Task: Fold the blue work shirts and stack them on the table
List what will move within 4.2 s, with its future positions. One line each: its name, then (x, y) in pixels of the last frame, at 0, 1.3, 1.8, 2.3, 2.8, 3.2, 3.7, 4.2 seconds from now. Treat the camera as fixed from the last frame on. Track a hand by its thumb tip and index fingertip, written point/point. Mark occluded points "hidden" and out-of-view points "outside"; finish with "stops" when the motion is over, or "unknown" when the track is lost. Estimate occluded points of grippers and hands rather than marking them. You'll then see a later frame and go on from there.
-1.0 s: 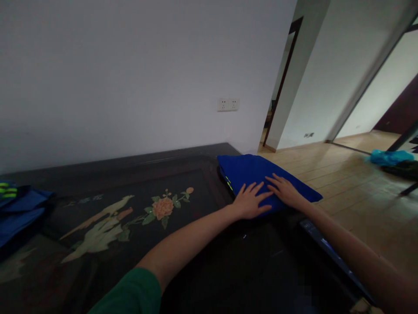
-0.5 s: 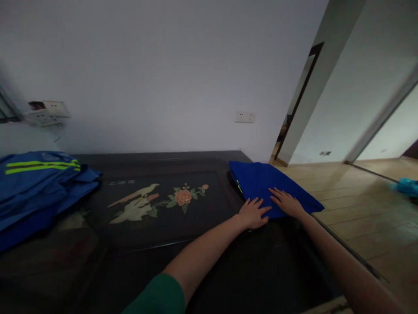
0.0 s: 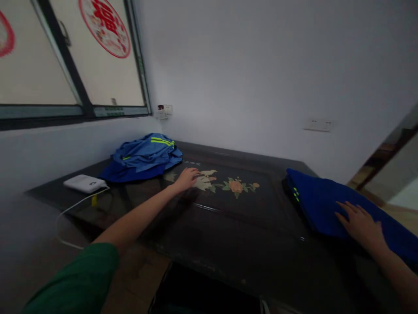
light blue work shirt with reflective stripe: (146, 152) (167, 165) (202, 205) (198, 202) (213, 233) (199, 238) (195, 234) (191, 239)
left hand: (194, 180)/(200, 175) (228, 179)/(228, 184) (243, 246)/(257, 219) (231, 224)/(234, 217) (215, 195)/(214, 188) (209, 200)/(207, 199) (213, 185)/(213, 184) (202, 183)/(199, 190)
right hand: (328, 209)/(327, 201) (247, 228)/(242, 215) unknown

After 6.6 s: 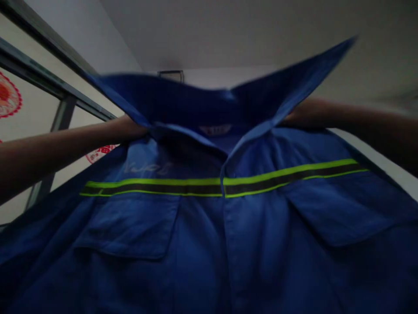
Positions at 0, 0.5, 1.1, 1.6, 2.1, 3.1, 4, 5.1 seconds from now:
light blue work shirt with reflective stripe: (223, 249) (220, 232) (218, 223) (216, 219) stops

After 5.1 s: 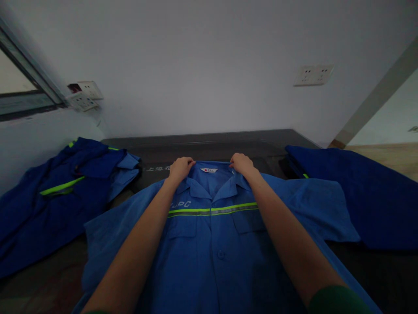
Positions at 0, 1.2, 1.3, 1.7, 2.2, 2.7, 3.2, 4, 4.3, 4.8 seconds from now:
left hand: (194, 162)/(194, 164) (192, 180)/(198, 175) (191, 182)/(198, 177) (198, 179)/(198, 176) (201, 184)/(206, 182) (193, 185)/(203, 180) (201, 184)/(201, 180) (208, 177)/(206, 180) (198, 184)/(210, 183) (208, 179)/(209, 181)
right hand: (231, 166)/(231, 163) (220, 176)/(213, 173) (219, 180)/(213, 177) (221, 179)/(217, 178) (214, 178)/(214, 181) (225, 184)/(221, 183) (230, 184)/(218, 184) (225, 183)/(218, 182) (223, 183)/(217, 182) (223, 181)/(216, 179)

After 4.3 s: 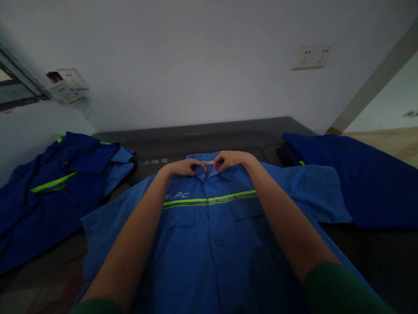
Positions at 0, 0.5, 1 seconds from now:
left hand: (195, 175)/(207, 173) (205, 170)/(205, 171) (206, 168)/(207, 168)
right hand: (220, 173)/(213, 172) (220, 171)/(213, 169) (210, 168)/(215, 169)

